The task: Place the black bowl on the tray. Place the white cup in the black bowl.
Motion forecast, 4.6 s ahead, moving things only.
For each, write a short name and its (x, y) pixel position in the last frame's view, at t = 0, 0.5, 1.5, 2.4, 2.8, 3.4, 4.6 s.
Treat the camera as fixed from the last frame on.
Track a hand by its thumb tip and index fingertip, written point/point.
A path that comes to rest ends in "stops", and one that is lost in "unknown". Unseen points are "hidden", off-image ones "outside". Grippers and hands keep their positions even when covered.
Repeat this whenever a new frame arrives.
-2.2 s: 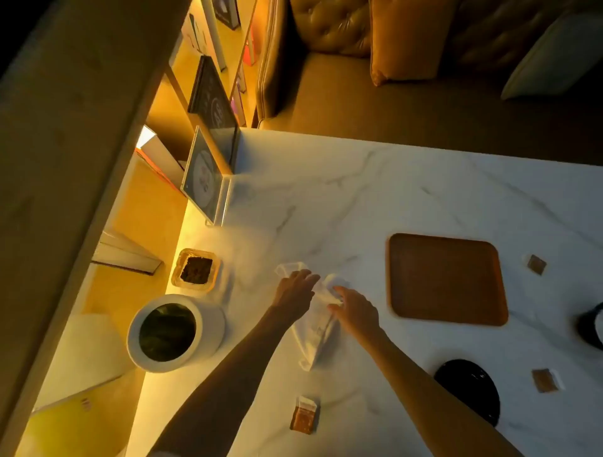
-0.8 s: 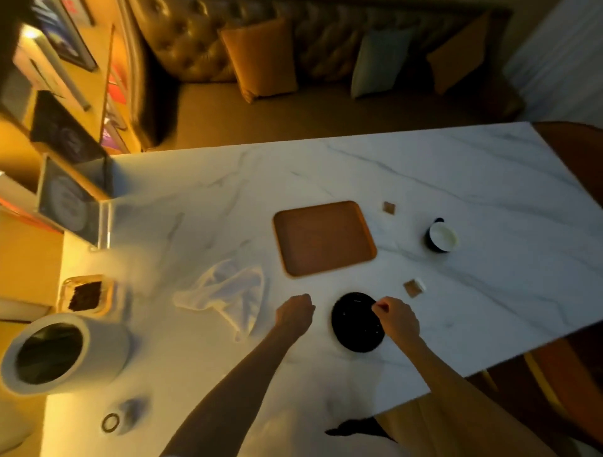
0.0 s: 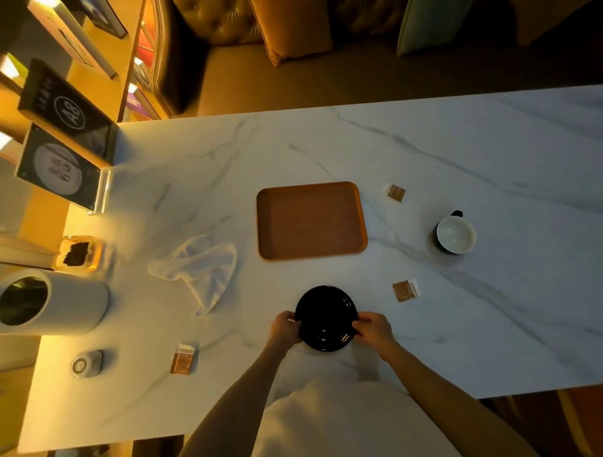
shallow black bowl: (326, 318) (324, 302) (285, 223) stops
left hand: (299, 325)/(298, 323) (296, 311)/(299, 307) (259, 230)/(258, 231) (259, 227)/(257, 227) (259, 226)/(258, 227) (258, 228)/(257, 227) (383, 292)/(367, 277)
right hand: (356, 326)/(354, 318) (354, 308)/(354, 300) (310, 224)/(314, 220) (310, 220)/(312, 216) (311, 218)/(311, 215) (308, 219)/(309, 214) (488, 331)/(487, 324)

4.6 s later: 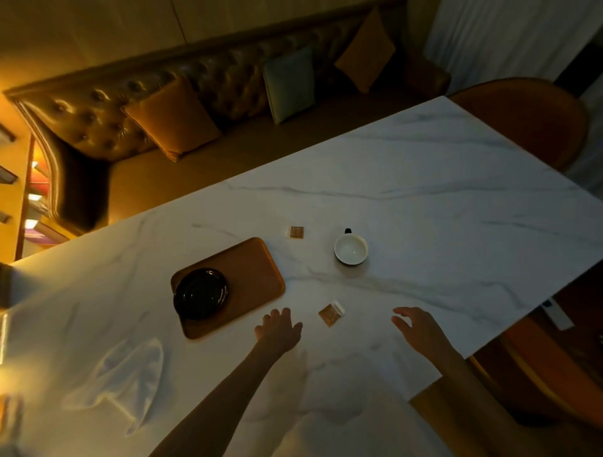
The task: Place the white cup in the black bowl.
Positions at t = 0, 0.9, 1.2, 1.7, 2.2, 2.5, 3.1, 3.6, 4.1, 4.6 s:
white cup with black outside: (351, 250) (351, 250) (351, 249) (336, 252) (269, 295) (223, 333) (179, 370) (180, 339) (196, 296) (200, 293)
left hand: (300, 323)/(286, 315) (335, 263)/(324, 262) (342, 248)/(333, 247) (331, 250)/(328, 246) (261, 311)/(250, 293) (215, 349)/(199, 333) (163, 395)/(156, 369) (165, 355)/(161, 334) (183, 309)/(178, 295) (192, 304)/(183, 291)
right hand: (394, 319)/(395, 314) (372, 267)/(375, 262) (365, 250)/(372, 243) (347, 260)/(345, 243) (283, 300)/(276, 278) (237, 332)/(233, 316) (188, 375)/(192, 351) (187, 333)/(187, 321) (206, 291)/(206, 283) (209, 290)/(215, 278)

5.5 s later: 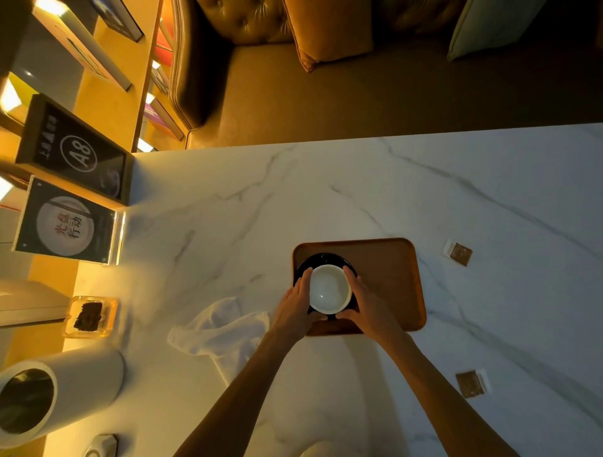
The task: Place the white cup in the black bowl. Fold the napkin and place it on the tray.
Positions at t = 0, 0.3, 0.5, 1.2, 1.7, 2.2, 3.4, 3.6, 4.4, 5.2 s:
white napkin: (222, 335) (222, 335) (222, 335) (222, 335) (222, 335) (222, 335) (222, 335) (231, 341) (215, 349) outside
left hand: (330, 317)/(312, 268) (329, 315)/(311, 267) (327, 313)/(310, 266) (327, 311)/(307, 265) (326, 310)/(307, 266) (314, 323)/(291, 281) (192, 348)/(186, 324) (190, 343)/(188, 326) (140, 353)/(137, 346) unknown
right hand: (335, 314)/(346, 266) (335, 313)/(346, 265) (335, 312)/(345, 265) (334, 311)/(345, 264) (335, 310)/(345, 264) (344, 316)/(358, 276) (235, 337)/(243, 311) (243, 328)/(248, 308) (239, 326)/(243, 320) unknown

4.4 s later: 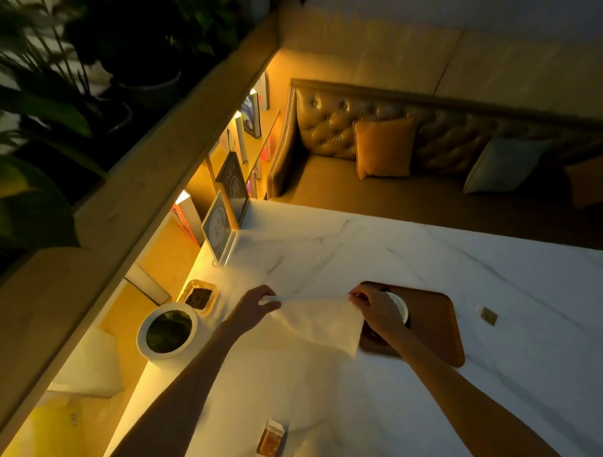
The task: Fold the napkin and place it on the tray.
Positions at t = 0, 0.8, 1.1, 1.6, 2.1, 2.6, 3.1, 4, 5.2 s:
white napkin: (320, 320) (344, 240) (332, 291) (357, 311) (297, 302) (325, 319) (338, 321) (413, 310) (420, 266)
left hand: (279, 304)/(274, 301) (294, 187)/(302, 180) (336, 222)/(352, 213) (373, 231)/(390, 216) (296, 224)/(299, 211) (341, 246)/(332, 231) (335, 283)/(341, 271) (335, 326)/(336, 315) (291, 210)/(286, 204)
right hand: (352, 296)/(351, 297) (407, 216)/(388, 202) (359, 236)/(350, 218) (362, 226)/(369, 211) (369, 246)/(371, 235) (332, 239)/(331, 230) (368, 252)/(363, 232) (511, 253)/(506, 223) (555, 228)/(557, 214)

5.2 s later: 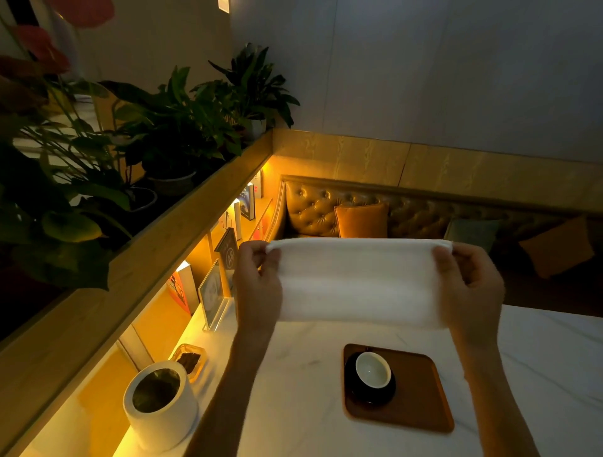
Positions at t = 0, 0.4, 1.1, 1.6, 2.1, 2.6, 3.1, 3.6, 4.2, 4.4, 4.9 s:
white napkin: (360, 282) (351, 280) (330, 310) (321, 321) (321, 343) (328, 345) (327, 344) (342, 340) (335, 335) (336, 333) (345, 364)
left hand: (275, 248)/(271, 244) (269, 240)/(265, 239) (328, 298)/(324, 294) (322, 324)/(331, 301) (292, 321)/(304, 320) (305, 338)/(303, 325) (287, 341)/(300, 323) (288, 335)/(308, 341) (303, 347)/(305, 318) (307, 341)/(305, 312) (305, 339)/(320, 347)
right hand: (436, 252)/(442, 247) (430, 252)/(433, 248) (335, 301)/(332, 292) (329, 312)/(326, 295) (351, 316)/(346, 294) (353, 328)/(348, 311) (359, 334)/(350, 317) (380, 319)/(379, 329) (373, 343)/(360, 315) (368, 343)/(361, 313) (368, 344)/(364, 342)

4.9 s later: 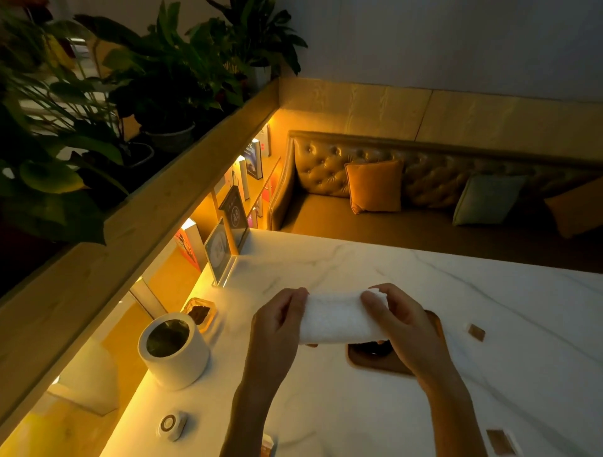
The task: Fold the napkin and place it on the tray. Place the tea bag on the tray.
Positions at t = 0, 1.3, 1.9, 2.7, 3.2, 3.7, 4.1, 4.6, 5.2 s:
white napkin: (341, 318) (447, 353) (425, 356) stops
left hand: (300, 293)/(315, 301) (427, 335)/(427, 334) (406, 343)/(400, 342) (432, 382)/(412, 358) (430, 386)/(415, 350) (423, 400)/(404, 365) (403, 448)/(379, 405) outside/(269, 449) (243, 449)/(243, 450)
right hand: (364, 298)/(360, 296) (466, 345)/(460, 348) (442, 349)/(443, 349) (429, 377)/(434, 360) (431, 372)/(436, 362) (456, 397)/(459, 373) (461, 437)/(464, 405) (345, 448)/(347, 442) outside

